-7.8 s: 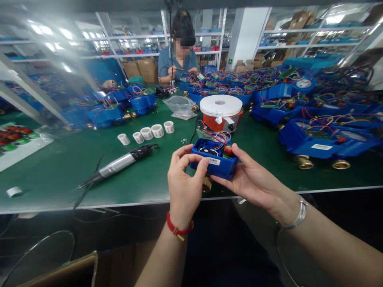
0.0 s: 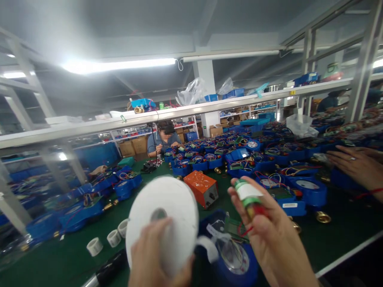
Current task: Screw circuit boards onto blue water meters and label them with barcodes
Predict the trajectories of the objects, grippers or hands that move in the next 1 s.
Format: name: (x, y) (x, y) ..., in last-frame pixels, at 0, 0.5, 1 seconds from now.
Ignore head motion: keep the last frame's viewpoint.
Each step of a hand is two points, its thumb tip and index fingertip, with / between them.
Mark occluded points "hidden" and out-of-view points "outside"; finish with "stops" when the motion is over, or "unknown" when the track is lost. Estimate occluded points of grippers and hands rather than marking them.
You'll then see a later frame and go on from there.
red and green cylindrical battery: (250, 199) (231, 209) (210, 205)
right hand: (248, 212)/(241, 185) (233, 218)/(236, 211) (219, 205)/(220, 198)

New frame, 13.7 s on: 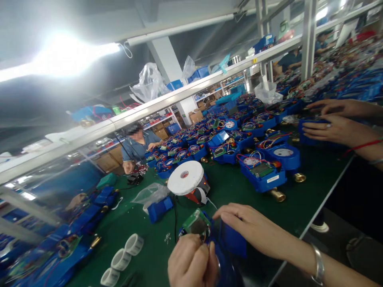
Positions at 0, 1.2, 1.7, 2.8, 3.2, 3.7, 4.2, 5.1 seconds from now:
green circuit board with display: (196, 226) (196, 204) (202, 206) (204, 217) (204, 214) (207, 216) (206, 218) (209, 215)
blue plastic display cover: (232, 238) hidden hidden hidden (223, 221) (205, 206) (203, 209) (209, 203)
left hand: (205, 242)/(212, 253) (194, 214)/(199, 207) (199, 226)/(192, 212) (200, 223)/(198, 215) (199, 224)/(201, 208) (199, 225)/(203, 209) (198, 230)/(207, 214) (197, 227)/(193, 204)
right hand: (223, 215)/(216, 224) (201, 204)/(203, 212) (206, 207)/(211, 215) (207, 215)/(214, 226) (215, 203)/(212, 202) (212, 215)/(206, 194) (208, 223)/(204, 199) (212, 215)/(215, 200)

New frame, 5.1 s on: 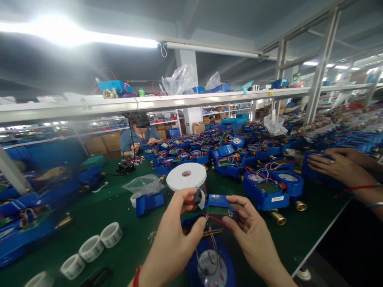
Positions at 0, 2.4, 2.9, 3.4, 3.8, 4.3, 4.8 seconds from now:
green circuit board with display: (217, 214) hidden (203, 217) stops
blue plastic display cover: (219, 202) hidden (204, 204) stops
silver and black electric screwdriver: hidden outside outside outside (140, 181) (143, 183) (141, 180)
left hand: (205, 222)/(204, 197) outside unknown

